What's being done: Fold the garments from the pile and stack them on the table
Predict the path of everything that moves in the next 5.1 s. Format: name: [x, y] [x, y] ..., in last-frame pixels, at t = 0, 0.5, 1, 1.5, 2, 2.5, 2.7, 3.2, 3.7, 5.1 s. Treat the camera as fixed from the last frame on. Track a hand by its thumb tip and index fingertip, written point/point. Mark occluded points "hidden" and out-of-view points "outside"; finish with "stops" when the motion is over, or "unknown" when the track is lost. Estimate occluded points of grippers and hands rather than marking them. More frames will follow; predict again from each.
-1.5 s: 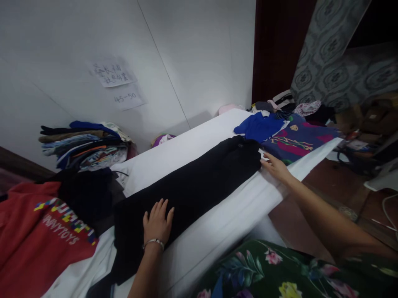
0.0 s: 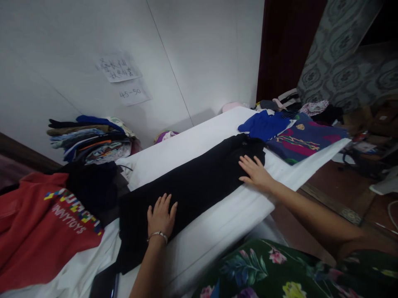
black trousers: [193, 183] [193, 183] [193, 183] [193, 183] [193, 183] [193, 183] [193, 183] [199, 187] [201, 186] [237, 159]
left hand: [174, 204]/[171, 195] [164, 208]/[157, 202] [139, 216]/[127, 219] [149, 194]/[142, 189] [170, 198]/[161, 194] [171, 198]/[162, 194] [171, 198]/[162, 194] [134, 214]/[127, 217] [135, 208]/[135, 216] [233, 123]/[229, 129]
right hand: [240, 178]/[237, 163] [226, 192]/[220, 176] [185, 200]/[182, 186] [187, 200]/[185, 187] [200, 166]/[198, 167] [199, 165]/[200, 167] [214, 145]/[215, 151] [220, 153]/[217, 150] [184, 204]/[180, 193] unknown

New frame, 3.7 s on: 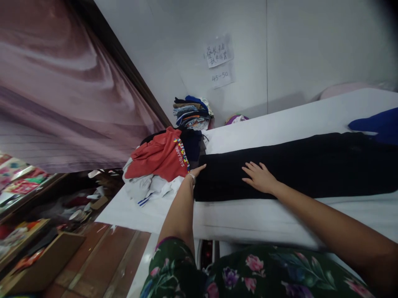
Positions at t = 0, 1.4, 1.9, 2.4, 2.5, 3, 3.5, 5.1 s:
black trousers: [277, 168] [340, 158] [358, 157] [334, 160] [331, 161] [323, 162] stops
left hand: [208, 164]/[206, 170] [355, 108]/[338, 116] [325, 136]/[319, 128] [332, 161]/[313, 148] [332, 161]/[314, 149] [328, 161]/[313, 149] [308, 159]/[294, 147] unknown

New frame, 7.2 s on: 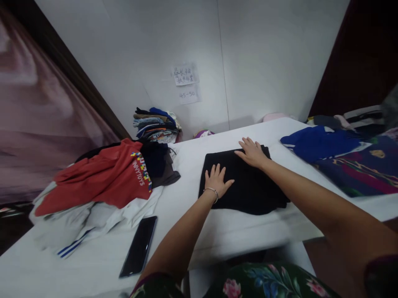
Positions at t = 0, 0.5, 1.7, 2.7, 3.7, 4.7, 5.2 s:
black trousers: [243, 180] [243, 180] [243, 180] [243, 180] [243, 180] [243, 181] [246, 190]
left hand: [234, 180]/[226, 169] [232, 181]/[229, 172] [255, 172]/[255, 175] unknown
right hand: [237, 153]/[239, 145] [246, 156]/[249, 154] [247, 155]/[249, 153] [247, 156]/[249, 156] [247, 156]/[249, 155] [247, 157]/[249, 156] [244, 160]/[245, 159]

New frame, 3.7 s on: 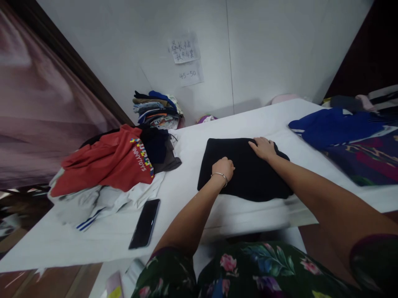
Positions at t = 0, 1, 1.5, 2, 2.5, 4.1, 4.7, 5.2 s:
black trousers: [243, 169] [244, 168] [247, 177] [245, 178] [245, 178] [244, 138] [245, 172] [244, 172]
left hand: [233, 167]/[232, 169] [212, 155]/[207, 158] [213, 169]/[202, 163] [227, 157]/[220, 149] [219, 157]/[213, 151] [203, 154]/[201, 147] [207, 156]/[209, 162] [222, 153]/[217, 148]
right hand: [249, 142]/[251, 141] [249, 143]/[252, 142] [246, 147]/[247, 145] [234, 154]/[234, 147] [246, 153]/[244, 146] [288, 130]/[281, 130] [261, 138]/[262, 148] [237, 150]/[236, 141]

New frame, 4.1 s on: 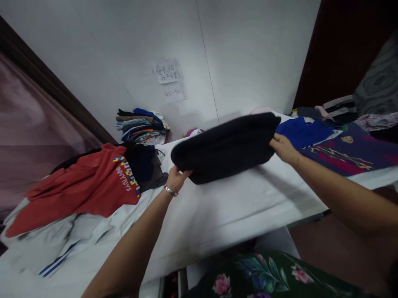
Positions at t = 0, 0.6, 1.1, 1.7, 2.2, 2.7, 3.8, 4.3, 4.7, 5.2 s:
black trousers: [227, 149] [233, 180] [230, 180] [230, 180] [234, 178] [233, 174] [230, 173] stops
left hand: [192, 167]/[189, 160] [197, 168]/[199, 174] [211, 164]/[205, 160] [210, 162]/[204, 158] [231, 197]/[236, 186] [227, 181]/[229, 178] [232, 189]/[235, 182] [231, 190]/[235, 182] [233, 184]/[228, 175] [224, 178]/[216, 169]
right hand: [263, 139]/[258, 139] [244, 147]/[246, 156] [224, 160]/[222, 151] [256, 159]/[251, 155] [272, 189]/[270, 171] [267, 205]/[257, 191] [244, 205]/[240, 194] [247, 182]/[244, 169] [250, 180]/[249, 167] [233, 164]/[236, 155]

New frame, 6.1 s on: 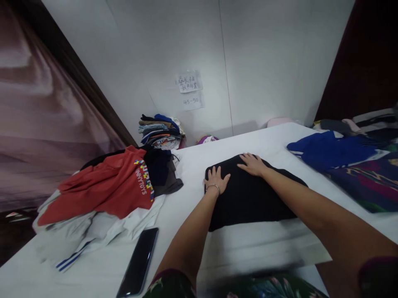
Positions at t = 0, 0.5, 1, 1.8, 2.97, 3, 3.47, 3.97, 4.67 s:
black trousers: [248, 192] [248, 192] [251, 191] [252, 192] [252, 192] [252, 192] [252, 192] [248, 190] [283, 144]
left hand: [230, 174]/[220, 167] [220, 173]/[211, 172] [209, 183]/[209, 193] [217, 187]/[210, 180] [179, 182]/[184, 185] [179, 182]/[184, 187] [213, 179]/[213, 188] [216, 177]/[219, 181] [250, 154]/[247, 133]
right hand: [239, 164]/[240, 156] [243, 167]/[245, 160] [277, 173]/[277, 168] [242, 208]/[238, 191] [243, 208]/[238, 191] [243, 208]/[238, 191] [255, 205]/[248, 192] [271, 202]/[265, 188] [263, 173]/[254, 165]

